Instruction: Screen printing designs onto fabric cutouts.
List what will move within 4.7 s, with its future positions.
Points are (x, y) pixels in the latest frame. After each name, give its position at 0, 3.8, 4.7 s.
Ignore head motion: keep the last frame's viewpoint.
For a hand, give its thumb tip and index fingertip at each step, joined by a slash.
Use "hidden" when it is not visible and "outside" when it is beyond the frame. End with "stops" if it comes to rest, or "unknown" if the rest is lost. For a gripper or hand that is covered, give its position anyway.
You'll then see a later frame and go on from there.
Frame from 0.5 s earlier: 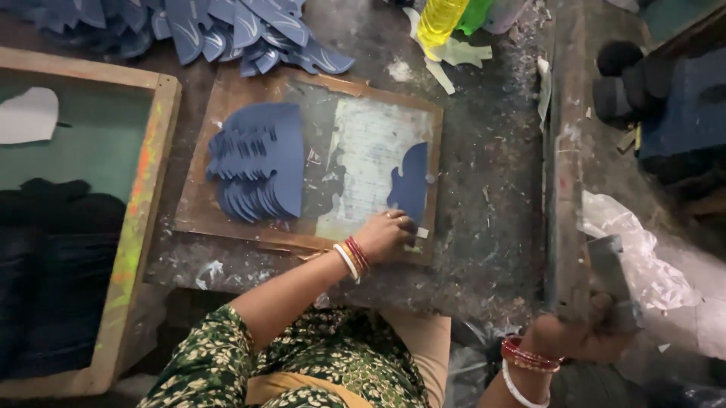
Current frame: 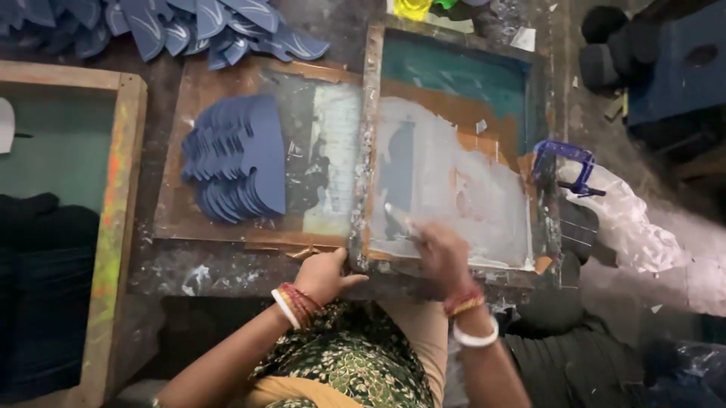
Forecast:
hinged screen printing frame with white ink: (456, 153) hidden (494, 138)
small squeegee: (403, 222) hidden (495, 258)
blue fabric cutout: hidden (381, 136) (396, 186)
left hand: (366, 274)/(342, 261) (401, 196)/(405, 186) (392, 287)/(397, 282)

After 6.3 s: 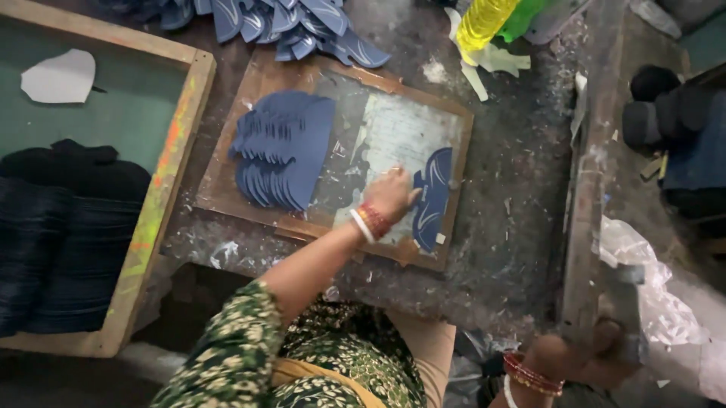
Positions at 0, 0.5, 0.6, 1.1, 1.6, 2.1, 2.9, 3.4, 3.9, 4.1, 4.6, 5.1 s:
hinged screen printing frame with white ink: (592, 181) (603, 180) (605, 180) (616, 179) (595, 182) (597, 191) (579, 176) (508, 184) (649, 199) (643, 196) (646, 194) (649, 213)
small squeegee: (622, 300) (642, 301) (646, 301) (665, 302) (641, 314) (631, 313) (609, 293) (450, 278) (717, 325) (702, 317) (725, 312) outside
fanned stack of blue fabric cutouts: (284, 150) (294, 145) (289, 146) (325, 129) (307, 138) (304, 125) stops
blue fabric cutout: hidden hidden hidden hidden hidden (409, 164) (431, 185) (468, 180) (423, 139) (432, 128) (426, 166) (432, 161)
left hand: (415, 192)/(405, 180) (285, 117)/(267, 101) (275, 145)/(253, 121) (364, 208)/(365, 190) (337, 204)/(340, 177) (406, 224)/(414, 214) (411, 245)/(424, 239) (387, 286)/(409, 266) (419, 193)/(427, 187) (422, 183)/(428, 183) (408, 223)/(422, 219) (412, 215)/(429, 214)

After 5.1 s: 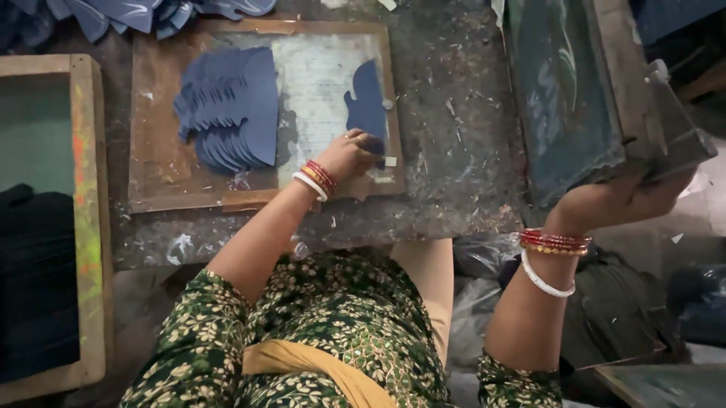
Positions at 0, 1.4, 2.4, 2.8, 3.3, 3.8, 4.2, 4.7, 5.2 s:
hinged screen printing frame with white ink: (573, 74) (516, 62) (422, 97) stops
small squeegee: (678, 125) (580, 162) hidden hidden (485, 177) (487, 176) (489, 193) (489, 205) (495, 176)
bottle of yellow liquid: outside outside outside outside (359, 69) (359, 80) outside outside outside
blue fabric cutout: (365, 108) (369, 129) stops
left hand: (367, 167)/(382, 161) (394, 244)/(403, 238) outside outside (365, 88)/(390, 83) (343, 98)/(365, 63) outside outside (346, 128)/(331, 132)
right hand: (649, 157)/(671, 133) (557, 171)/(570, 164) unknown

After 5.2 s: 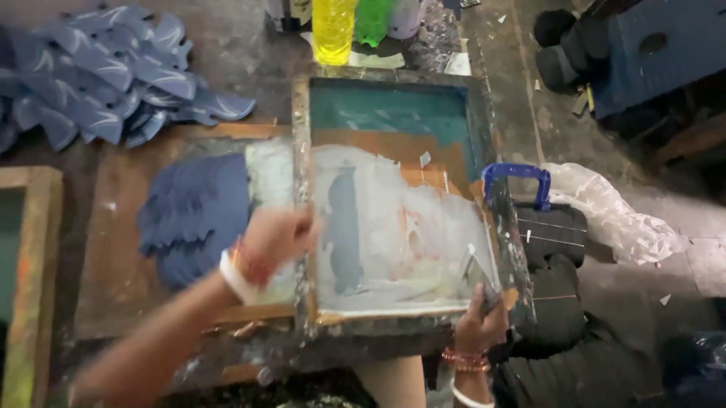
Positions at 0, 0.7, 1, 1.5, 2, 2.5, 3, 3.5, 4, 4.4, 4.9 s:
small squeegee: (481, 278) (388, 196) (395, 268) (441, 274) (497, 267) (445, 246) (474, 274) (416, 220) (440, 290) (409, 239) (503, 268)
left hand: (321, 229)/(304, 231) (331, 346)/(312, 329) (335, 341)/(308, 331) (332, 340)/(305, 334) stops
right hand: (480, 287)/(484, 290) (399, 198)/(392, 188) (411, 276)/(399, 266) (461, 276)/(441, 282) (486, 277)/(500, 263) (439, 258)/(451, 250) (481, 287)/(485, 279) (424, 228)/(426, 220) (459, 294)/(437, 298) (433, 243)/(416, 240) (488, 278)/(497, 265)

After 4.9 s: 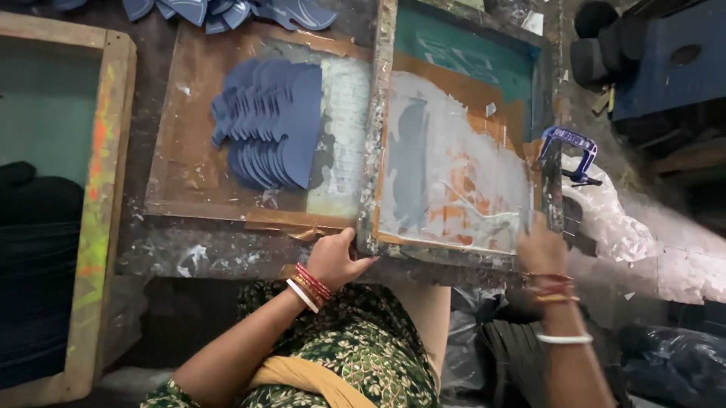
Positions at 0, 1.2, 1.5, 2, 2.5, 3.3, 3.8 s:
small squeegee: (533, 221) (437, 201) (503, 219) (503, 203) (475, 189) (420, 141) (399, 184)
right hand: (518, 228)/(527, 219) (468, 196)/(451, 185) (520, 221)/(499, 221) (526, 211)/(506, 204) (474, 195)/(487, 194) (428, 147)/(431, 138) (410, 199)/(400, 181)

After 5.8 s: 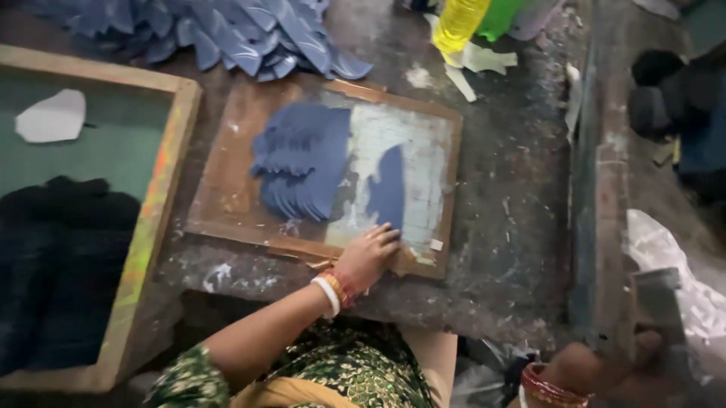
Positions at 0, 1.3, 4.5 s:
hinged screen printing frame with white ink: (601, 181) (494, 183) hidden
small squeegee: (658, 304) (430, 238) hidden
blue fabric cutout: (387, 190) (435, 199) hidden
left hand: (383, 249)/(393, 240) (390, 302)/(370, 291) (360, 214)/(355, 206)
right hand: (657, 368)/(712, 389) (443, 246)/(442, 240) unknown

